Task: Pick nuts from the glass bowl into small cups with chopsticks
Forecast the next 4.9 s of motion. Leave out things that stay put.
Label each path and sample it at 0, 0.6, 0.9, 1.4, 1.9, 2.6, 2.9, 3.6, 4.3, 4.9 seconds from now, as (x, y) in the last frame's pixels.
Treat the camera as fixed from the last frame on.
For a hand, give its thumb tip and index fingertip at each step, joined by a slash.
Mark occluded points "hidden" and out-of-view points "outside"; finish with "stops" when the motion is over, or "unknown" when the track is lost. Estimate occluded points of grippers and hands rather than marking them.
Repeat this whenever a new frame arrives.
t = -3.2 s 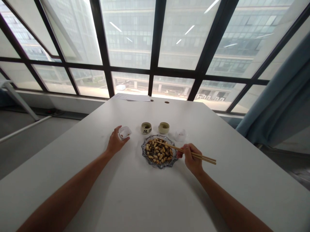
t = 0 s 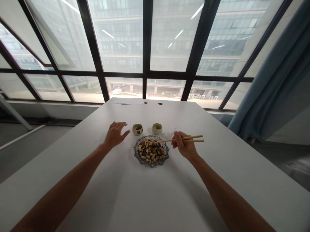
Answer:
pair of wooden chopsticks: (180, 140) (176, 143) (179, 143) (175, 143) (178, 139) (183, 137) (200, 130) (205, 131) (194, 133) (181, 138)
left hand: (129, 131)/(128, 125) (121, 138)/(114, 130) (121, 138)/(115, 130) (122, 138)/(116, 130) (122, 138)/(116, 130) (123, 136)/(114, 126) (153, 135)/(151, 122) (167, 135)/(175, 123) (165, 131)/(166, 124) (128, 134)/(124, 127)
right hand: (174, 133)/(172, 142) (171, 136)/(170, 145) (171, 136)/(173, 145) (169, 137)/(171, 146) (179, 129)/(177, 137) (186, 129)/(184, 135) (205, 122)/(201, 129) (202, 122)/(197, 131) (192, 122)/(188, 134) (177, 130)/(175, 139)

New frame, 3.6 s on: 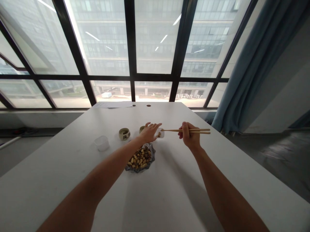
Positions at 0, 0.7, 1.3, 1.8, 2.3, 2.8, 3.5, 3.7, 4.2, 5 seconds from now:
pair of wooden chopsticks: (186, 131) (176, 134) (165, 139) (161, 145) (167, 141) (163, 144) (158, 145) (158, 148) (159, 146) (160, 142)
left hand: (155, 137)/(161, 124) (152, 133)/(154, 126) (114, 140)/(110, 132) (110, 144)/(100, 134) (120, 147)/(120, 141) (134, 153)/(134, 140) (127, 146)/(133, 141) (129, 152)/(133, 141) (129, 153)/(133, 141) (125, 141)/(129, 135)
right hand: (183, 122)/(180, 131) (173, 123)/(172, 135) (160, 132)/(160, 141) (151, 142)/(157, 150) (160, 134)/(161, 143) (156, 138)/(158, 146) (153, 139)/(153, 146) (152, 140)/(154, 149) (154, 139)/(154, 148) (161, 132)/(159, 141)

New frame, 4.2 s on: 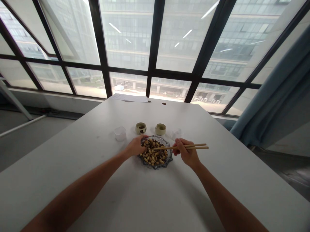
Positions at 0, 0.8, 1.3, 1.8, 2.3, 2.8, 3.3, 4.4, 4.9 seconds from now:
pair of wooden chopsticks: (180, 148) (179, 143) (183, 141) (186, 146) (186, 145) (184, 148) (181, 145) (183, 141) (179, 143)
small clear plastic cup: (120, 134) (120, 134) (125, 131) (129, 128) (124, 131) (119, 133) stops
left hand: (144, 148)/(148, 137) (142, 136)/(146, 130) (126, 136)/(123, 127) (128, 133)/(135, 121) (129, 133)/(124, 120) (144, 131)/(142, 120) (144, 134)/(146, 122) (148, 135)/(148, 130) (145, 144)/(149, 137)
right hand: (176, 139)/(173, 148) (183, 133)/(177, 141) (186, 132)/(180, 140) (182, 137)/(177, 143) (183, 135)/(178, 142) (177, 141)/(175, 149) (176, 136)/(172, 143) (178, 134)/(174, 142) (175, 136)/(172, 143)

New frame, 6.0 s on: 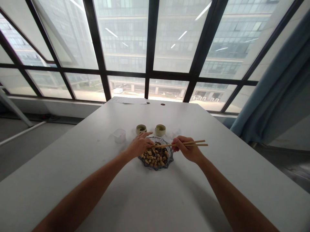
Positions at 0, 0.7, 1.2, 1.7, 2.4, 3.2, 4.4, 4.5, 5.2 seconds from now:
pair of wooden chopsticks: (179, 144) (185, 141) (184, 141) (185, 141) (185, 147) (183, 137) (175, 142) (179, 141) (174, 147)
small clear plastic cup: (120, 136) (120, 136) (121, 135) (123, 133) (121, 133) (127, 135) (124, 134) stops
left hand: (149, 144)/(153, 145) (144, 139)/(147, 138) (130, 138)/(123, 127) (123, 137)/(122, 127) (125, 137)/(118, 129) (129, 140)/(127, 130) (129, 137)/(122, 129) stops
right hand: (174, 139)/(173, 148) (182, 131)/(179, 141) (181, 130)/(180, 140) (181, 132)/(178, 141) (174, 141)/(178, 150) (181, 128)/(175, 136) (171, 134)/(169, 142) (175, 133)/(174, 142) (169, 139)/(169, 149)

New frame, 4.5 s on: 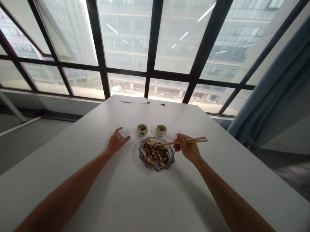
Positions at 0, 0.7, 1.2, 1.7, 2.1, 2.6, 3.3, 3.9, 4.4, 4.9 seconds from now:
pair of wooden chopsticks: (181, 142) (175, 148) (181, 145) (171, 151) (171, 150) (171, 150) (172, 152) (179, 142) (185, 144) (187, 141)
left hand: (129, 136)/(122, 128) (128, 137)/(122, 128) (128, 137)/(122, 128) (128, 137)/(122, 128) (128, 136)/(122, 128) (128, 137)/(122, 128) (128, 137)/(122, 128) (126, 136)/(120, 126) (145, 131)/(141, 120) (144, 135)/(145, 122)
right hand: (177, 134)/(175, 143) (171, 140)/(170, 149) (175, 137)/(174, 146) (164, 146)/(166, 155) (166, 143)/(167, 152) (165, 144)/(167, 153) (165, 145)/(168, 156) (180, 133)/(177, 141) (179, 138)/(177, 145) (183, 134)/(180, 141)

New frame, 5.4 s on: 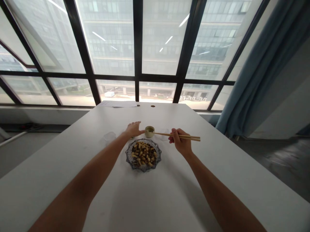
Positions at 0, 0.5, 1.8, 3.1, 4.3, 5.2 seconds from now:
pair of wooden chopsticks: (176, 135) (177, 140) (165, 144) (169, 144) (172, 137) (172, 136)
small clear plastic cup: (109, 138) (109, 138) (109, 138) (109, 138) (112, 137) (116, 137)
left hand: (144, 132)/(140, 122) (151, 138)/(155, 124) (131, 142)/(136, 139) (130, 148)/(135, 144) (118, 140)/(112, 131) (122, 140)/(113, 129)
right hand: (172, 129)/(171, 136) (171, 133)/(170, 140) (158, 136)/(161, 146) (161, 137)/(162, 145) (172, 129)/(170, 136) (173, 128)/(170, 135)

